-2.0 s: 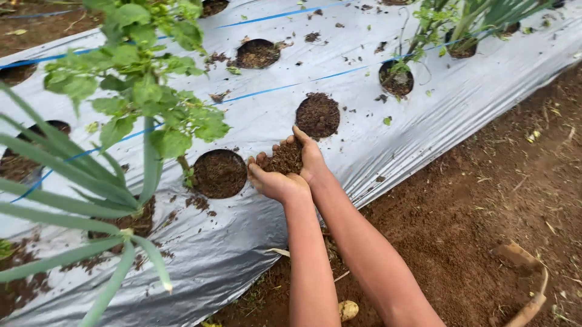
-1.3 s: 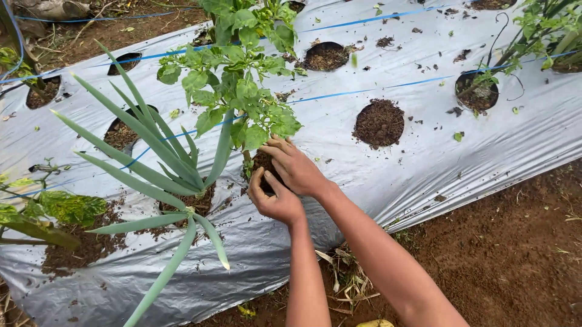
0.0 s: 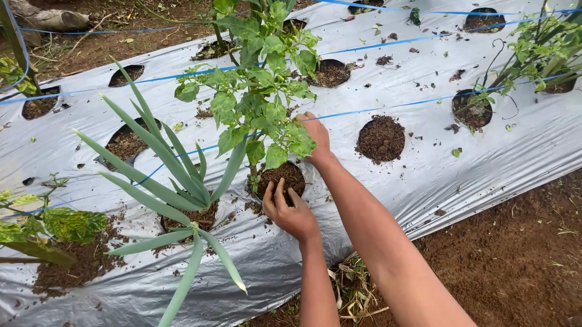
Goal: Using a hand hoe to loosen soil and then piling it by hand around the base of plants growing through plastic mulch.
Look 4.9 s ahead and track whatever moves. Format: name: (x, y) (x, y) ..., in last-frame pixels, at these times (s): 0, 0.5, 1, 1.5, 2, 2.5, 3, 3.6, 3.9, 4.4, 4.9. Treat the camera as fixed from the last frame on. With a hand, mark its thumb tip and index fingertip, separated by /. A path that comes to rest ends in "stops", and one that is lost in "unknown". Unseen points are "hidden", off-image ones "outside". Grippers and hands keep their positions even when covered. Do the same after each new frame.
bunch of weeds with a yellow cucumber: (355, 289) (355, 289) (355, 289) (386, 300) (383, 309) (390, 319) (404, 308) (420, 287) (458, 277) (530, 232) outside
left hand: (290, 191)/(283, 181) (294, 195)/(291, 184) (367, 194)/(362, 198) (340, 284)/(310, 288) (371, 280)/(343, 275) (373, 304)/(364, 285) (392, 305)/(368, 293) (431, 282)/(394, 285) (465, 281)/(425, 269) (531, 243)/(488, 220) outside
right hand: (288, 132)/(297, 128) (315, 193)/(314, 191) (351, 274)/(355, 269) (383, 277)/(390, 259) (364, 315)/(362, 289) outside (412, 299)/(404, 278) (450, 268)/(432, 279) (573, 298)/(573, 307) outside outside

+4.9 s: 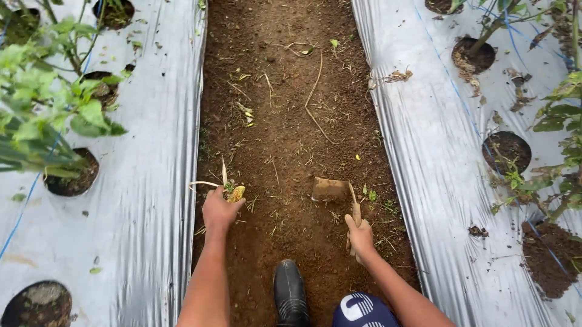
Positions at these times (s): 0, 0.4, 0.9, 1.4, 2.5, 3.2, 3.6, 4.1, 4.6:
hand hoe with wooden handle: (352, 202) (348, 158) (336, 147) (329, 152) (329, 152) (329, 152) (336, 155) (358, 121) (355, 162)
bunch of weeds with a yellow cucumber: (231, 193) (242, 139) (239, 118) (241, 126) (231, 122) (228, 131) (226, 138) stops
left hand: (243, 201)/(223, 189) (251, 147)/(236, 136) (248, 125)/(227, 101) (285, 132)/(282, 115) (232, 124)/(228, 104) (255, 117)/(248, 116) (318, 139)/(322, 121) (311, 149)/(313, 126) (310, 165)/(319, 136)
right hand: (348, 216)/(348, 229) (352, 158)/(357, 170) (340, 140)/(344, 155) (400, 76)/(407, 65) (300, 71)/(301, 68) (333, 116)/(335, 109) (339, 156)/(342, 158) (356, 114)/(358, 123) (345, 166)/(346, 172)

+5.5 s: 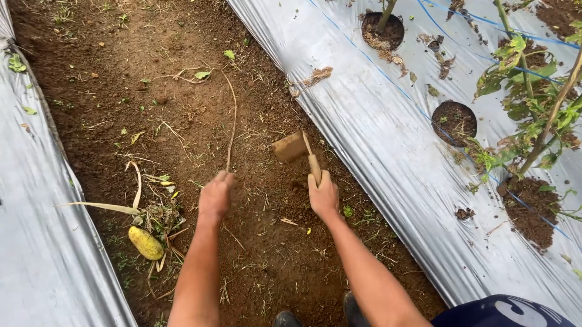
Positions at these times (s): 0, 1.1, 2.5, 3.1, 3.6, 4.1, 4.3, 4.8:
hand hoe with wooden handle: (308, 153) (313, 176) (275, 119) (288, 126) (314, 191) (314, 156) (327, 197) (334, 172)
long thin dry stem: (233, 134) (175, 134) (109, 236) stops
left hand: (225, 192)/(234, 182) (178, 155)/(151, 138) (279, 252)/(261, 221) (283, 251)/(263, 225) (257, 201)/(243, 196) (295, 216)/(277, 205) (283, 210)/(270, 199) (327, 231)/(295, 193)
right hand: (311, 177)/(311, 179) (312, 199)/(311, 205) (277, 128)/(274, 140) (290, 136)/(287, 154) (318, 213)/(317, 216) (319, 171)/(320, 176) (324, 222)/(323, 226) (334, 197)/(338, 198)

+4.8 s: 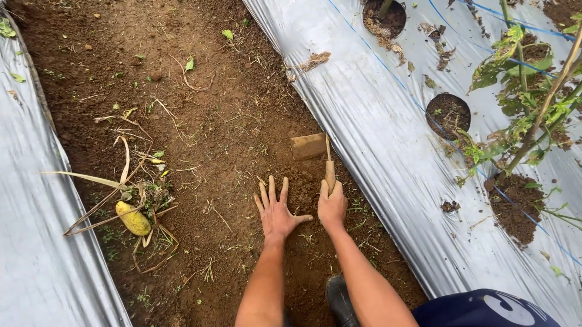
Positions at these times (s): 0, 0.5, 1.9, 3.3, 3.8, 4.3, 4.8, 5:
hand hoe with wooden handle: (326, 158) (309, 173) (256, 134) (237, 156) (249, 194) (196, 200) (231, 195) (203, 217)
left hand: (314, 215)/(284, 176) (267, 197)/(251, 178) (283, 207)/(233, 189) (228, 203)/(205, 196) (162, 183)/(158, 180) (162, 191)/(161, 185) (152, 200)/(160, 191) (151, 198)/(160, 191)
right hand: (323, 182)/(328, 184) (304, 197)/(301, 202) (264, 148)/(266, 160) (247, 172)/(248, 183) (267, 203)/(274, 206) (206, 222)/(213, 227) (249, 209)/(259, 213) (215, 240)/(221, 243)

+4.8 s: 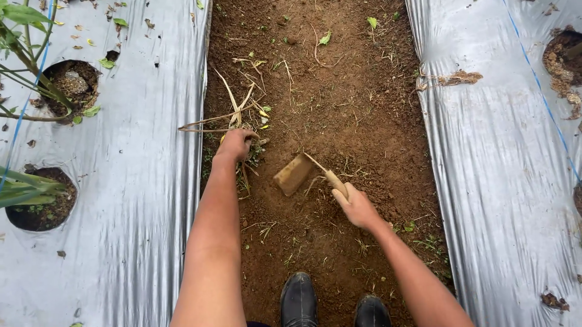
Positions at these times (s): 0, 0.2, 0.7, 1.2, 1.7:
hand hoe with wooden handle: (321, 173) (287, 179) (336, 193) (295, 207) (317, 157)
left hand: (252, 145)/(260, 141) (251, 143)/(259, 141) (259, 147)/(263, 142) (272, 138)/(275, 135) (264, 140)/(273, 134)
right hand: (332, 192)/(338, 200) (289, 204)/(290, 209) (357, 203)/(372, 208) (310, 212)/(328, 215) (333, 167)/(335, 181)

